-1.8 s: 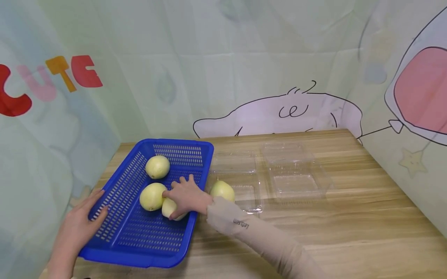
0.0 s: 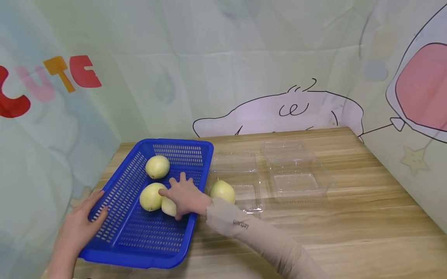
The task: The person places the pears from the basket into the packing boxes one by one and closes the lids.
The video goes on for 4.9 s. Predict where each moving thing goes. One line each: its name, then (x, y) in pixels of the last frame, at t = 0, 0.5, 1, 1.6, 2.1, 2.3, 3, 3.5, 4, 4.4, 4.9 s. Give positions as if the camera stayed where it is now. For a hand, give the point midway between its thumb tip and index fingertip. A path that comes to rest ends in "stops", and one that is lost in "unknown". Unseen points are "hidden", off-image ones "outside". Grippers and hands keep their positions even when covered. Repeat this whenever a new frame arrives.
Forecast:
pale yellow pear: (173, 204) (173, 199) (175, 198) (176, 198) (177, 196) (177, 194) (179, 193) (182, 193) (193, 191) (200, 190) (212, 191)
right hand: (161, 205) (161, 200) (163, 200) (164, 200) (166, 198) (166, 197) (169, 198) (172, 198) (182, 196) (190, 195) (200, 196)

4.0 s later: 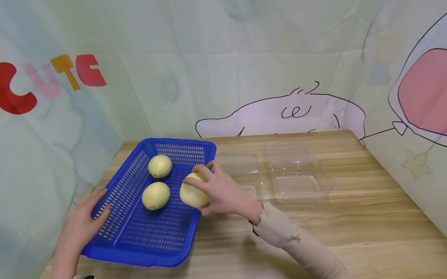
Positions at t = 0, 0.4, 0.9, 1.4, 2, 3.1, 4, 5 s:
pale yellow pear: (196, 191) (203, 189) (214, 191) (221, 190) (228, 190) (242, 188) (247, 191) (249, 202)
right hand: (185, 195) (192, 194) (202, 195) (209, 195) (216, 193) (230, 192) (236, 195) (238, 206)

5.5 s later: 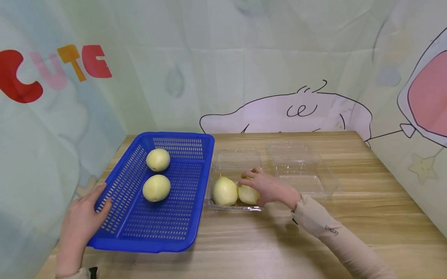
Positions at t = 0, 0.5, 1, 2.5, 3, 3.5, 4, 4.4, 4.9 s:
left hand: (102, 190) (102, 191) (102, 190) (109, 187) (131, 189) (153, 194) (173, 198) (196, 201) (217, 203)

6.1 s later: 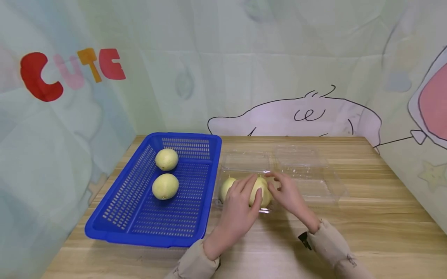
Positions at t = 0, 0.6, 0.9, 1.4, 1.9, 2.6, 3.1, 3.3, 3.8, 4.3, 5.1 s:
pale yellow pear: (259, 193) (259, 193) (259, 193) (259, 193) (259, 193) (259, 193) (267, 192) (272, 192) (273, 192) stops
pale yellow pear: (230, 191) (230, 191) (230, 191) (230, 191) (230, 191) (243, 191) (245, 193) (249, 194) stops
clear plastic clamshell box: (245, 182) (245, 182) (245, 182) (245, 182) (245, 182) (249, 182) (254, 183) (257, 183) (258, 182) stops
clear plastic clamshell box: (307, 175) (307, 175) (307, 175) (307, 175) (307, 175) (307, 175) (310, 173) (313, 172) (315, 172) stops
left hand: (251, 182) (248, 166) (245, 162) (239, 161) (232, 158) (221, 157) (221, 157) (220, 157) stops
right hand: (257, 179) (260, 171) (261, 169) (260, 168) (263, 164) (265, 162) (271, 158) (275, 156) (277, 156) (279, 155) (280, 153)

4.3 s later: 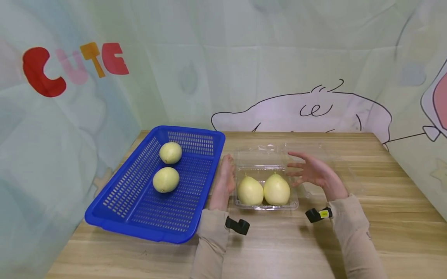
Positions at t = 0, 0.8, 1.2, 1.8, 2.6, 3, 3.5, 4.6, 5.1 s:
right hand: (283, 153) (284, 151) (285, 151) (288, 149) (288, 147) (291, 149) (290, 152) (289, 156) (292, 161)

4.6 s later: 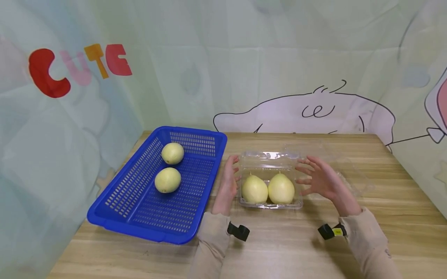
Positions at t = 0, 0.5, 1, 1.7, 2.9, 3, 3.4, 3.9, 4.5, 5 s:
left hand: (230, 158) (229, 161) (229, 165) (228, 170) (229, 188) (231, 190) (232, 193) (234, 197) stops
right hand: (291, 157) (294, 161) (294, 165) (293, 173) (291, 186) (291, 187) (291, 190) (291, 188) (288, 195) (288, 195)

